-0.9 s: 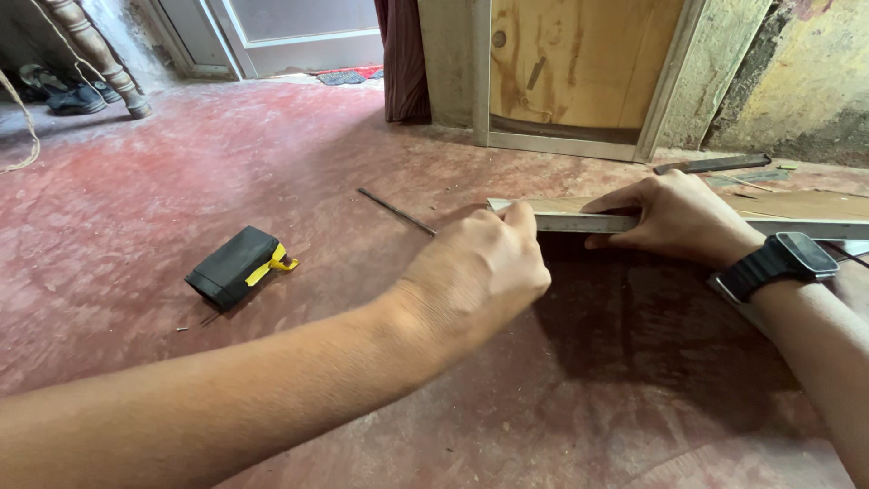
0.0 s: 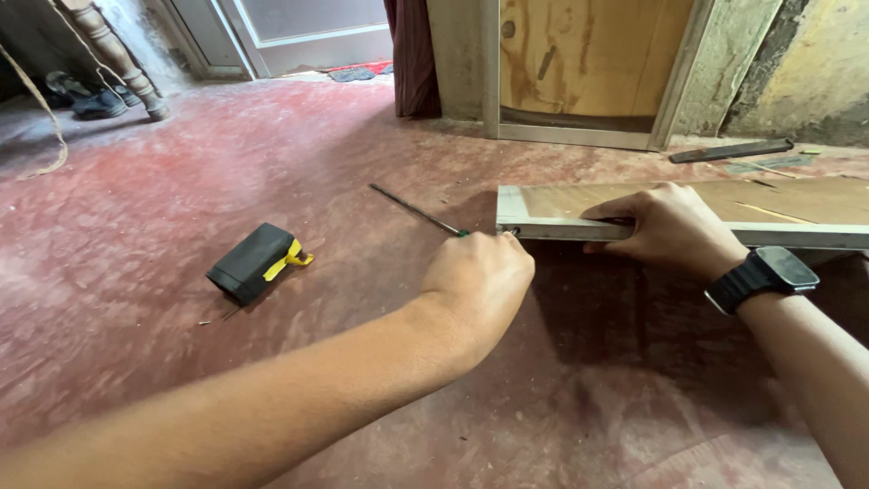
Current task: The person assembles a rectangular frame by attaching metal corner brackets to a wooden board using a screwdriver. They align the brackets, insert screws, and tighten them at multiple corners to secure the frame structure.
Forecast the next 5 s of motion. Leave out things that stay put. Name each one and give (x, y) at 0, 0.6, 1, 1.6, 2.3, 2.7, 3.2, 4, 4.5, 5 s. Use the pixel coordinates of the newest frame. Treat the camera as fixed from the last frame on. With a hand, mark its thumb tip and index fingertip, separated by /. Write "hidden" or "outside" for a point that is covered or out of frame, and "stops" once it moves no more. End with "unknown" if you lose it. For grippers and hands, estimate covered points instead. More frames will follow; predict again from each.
metal-framed wooden board: (733, 206) (703, 222) (702, 225) (747, 209) (742, 208) (754, 222) (763, 216) (741, 223) (724, 229) (718, 242)
small blue-handled screwdriver: (511, 234) (495, 271) (491, 280) (515, 236) (486, 229) (495, 228) (499, 233) (505, 240) (475, 276) (484, 302)
left hand: (483, 288)/(489, 271) (495, 261)/(497, 248) (484, 266)/(494, 264) (508, 286)/(511, 250) (476, 231)/(472, 224) (487, 232)/(477, 229) (479, 238)/(489, 234) (485, 271)/(490, 249) (489, 273)/(491, 263) (479, 288)/(490, 280)
right hand: (589, 250)/(591, 215) (565, 256)/(570, 226) (566, 260)/(566, 227) (604, 243)/(596, 206) (597, 241)/(592, 205) (594, 244)/(593, 207) (595, 247)/(590, 210) (599, 251)/(586, 214) (588, 267)/(569, 235) (570, 277)/(559, 243)

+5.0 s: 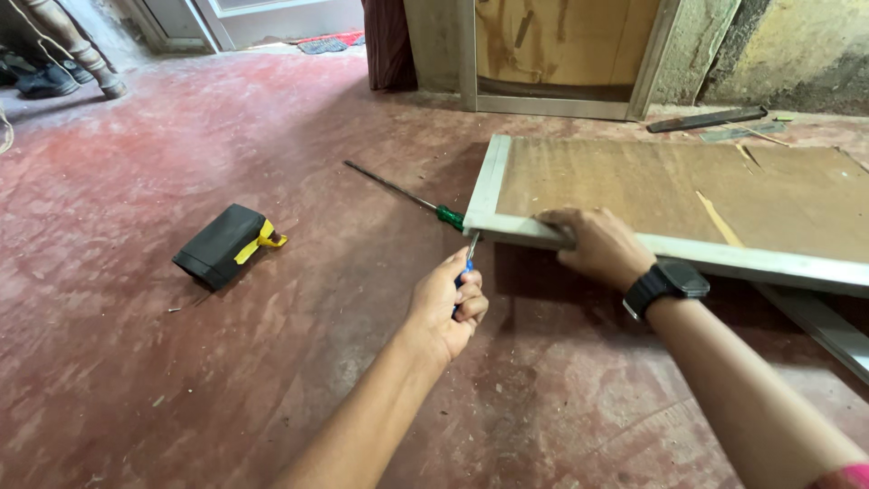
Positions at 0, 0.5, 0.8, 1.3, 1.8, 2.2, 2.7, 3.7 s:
metal-framed wooden board: (695, 197) (692, 201) (686, 200) (678, 206) (677, 208) (679, 209) (685, 210) (686, 210)
small blue-handled screwdriver: (466, 268) (471, 290) (478, 296) (488, 276) (484, 319) (483, 318) (487, 309) (474, 304)
left hand: (461, 254)/(471, 245) (477, 292)/(479, 278) (492, 302)/(488, 281) (492, 304)/(480, 277) (491, 320)/(478, 295) (490, 323)/(479, 300) (494, 313)/(485, 291) (484, 301)/(477, 286)
right hand: (551, 238)/(539, 205) (545, 263)/(528, 270) (546, 251)/(528, 259) (547, 255)/(531, 264) stops

